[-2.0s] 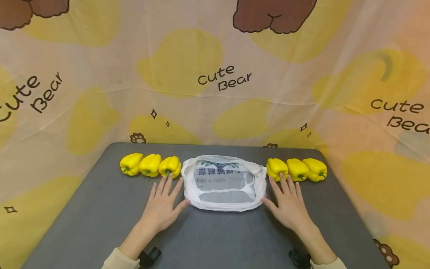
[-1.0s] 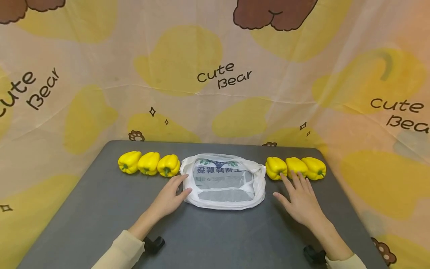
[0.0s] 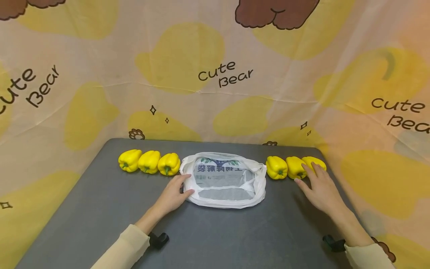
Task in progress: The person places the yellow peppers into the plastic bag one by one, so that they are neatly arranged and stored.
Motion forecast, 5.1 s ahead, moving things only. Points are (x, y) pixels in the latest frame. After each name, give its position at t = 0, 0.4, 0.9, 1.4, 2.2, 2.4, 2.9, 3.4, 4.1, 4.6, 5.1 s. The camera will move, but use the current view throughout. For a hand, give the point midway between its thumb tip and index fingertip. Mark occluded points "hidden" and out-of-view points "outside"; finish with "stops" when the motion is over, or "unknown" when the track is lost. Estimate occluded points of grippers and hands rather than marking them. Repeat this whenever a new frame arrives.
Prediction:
yellow bell pepper: (314, 165) (314, 165) (314, 165) (313, 168) (315, 166) (316, 164) (313, 157) (298, 150) (272, 147) (254, 147) (240, 152)
right hand: (298, 172) (303, 164) (311, 157) (312, 158) (313, 160) (315, 158) (313, 151) (298, 145) (271, 142) (254, 142) (238, 147)

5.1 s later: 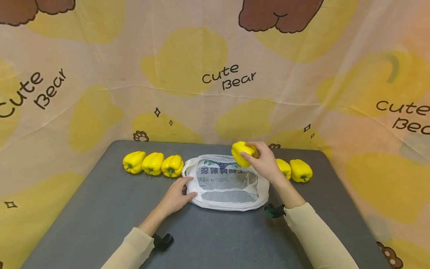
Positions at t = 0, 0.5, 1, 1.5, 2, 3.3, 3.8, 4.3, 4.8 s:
yellow bell pepper: (243, 154) (227, 159) (215, 164) (211, 168) stops
right hand: (241, 149) (223, 154) (211, 159) (205, 163) (205, 164) (233, 159) (254, 153) (273, 151) (292, 154)

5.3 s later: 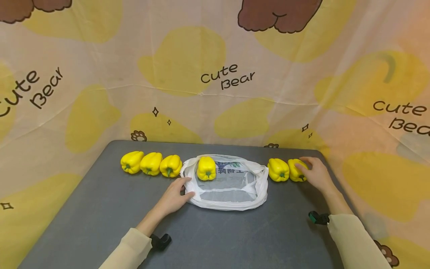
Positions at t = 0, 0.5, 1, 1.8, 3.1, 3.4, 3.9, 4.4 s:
yellow bell pepper: (298, 170) (298, 170) (299, 165) (287, 153) (243, 158) (237, 160) (229, 165) (225, 167)
right hand: (296, 161) (294, 165) (296, 159) (285, 149) (239, 154) (232, 156) (224, 160) (219, 162)

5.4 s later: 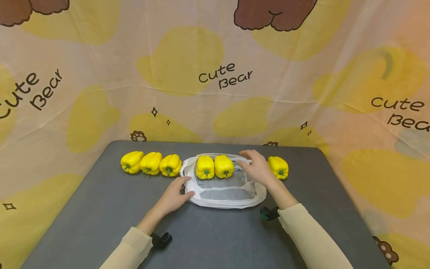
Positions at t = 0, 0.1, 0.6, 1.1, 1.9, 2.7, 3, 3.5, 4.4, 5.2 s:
yellow bell pepper: (278, 167) (278, 167) (278, 167) (278, 167) (277, 168) (279, 162) (278, 156) (270, 154) (247, 157) (242, 165)
right hand: (235, 158) (239, 157) (260, 156) (273, 158) (276, 164) (278, 159) (277, 154) (269, 151) (245, 154) (239, 163)

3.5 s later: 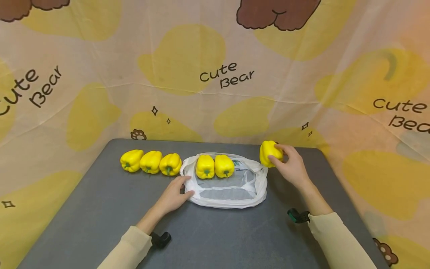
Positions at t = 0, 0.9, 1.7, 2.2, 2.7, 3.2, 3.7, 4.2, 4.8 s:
yellow bell pepper: (271, 154) (248, 157) (243, 165) stops
left hand: (189, 185) (189, 185) (189, 185) (189, 184) (190, 184) (189, 183) (189, 183) (189, 182) (182, 176)
right hand: (270, 152) (246, 154) (239, 163) (239, 162) (247, 163) (261, 166) (261, 174) (256, 178) (255, 181)

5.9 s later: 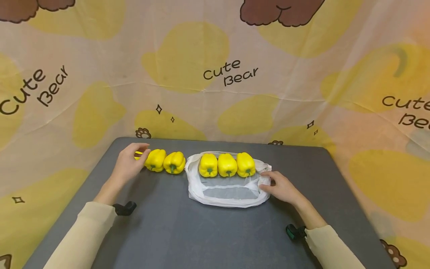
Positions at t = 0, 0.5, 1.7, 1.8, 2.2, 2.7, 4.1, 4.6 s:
yellow bell pepper: (138, 157) (138, 157) (136, 160) (136, 160) (135, 160) (131, 154) (174, 148) (191, 155)
left hand: (146, 149) (137, 146) (135, 155) (135, 155) (133, 155) (129, 149) (174, 148) (192, 155)

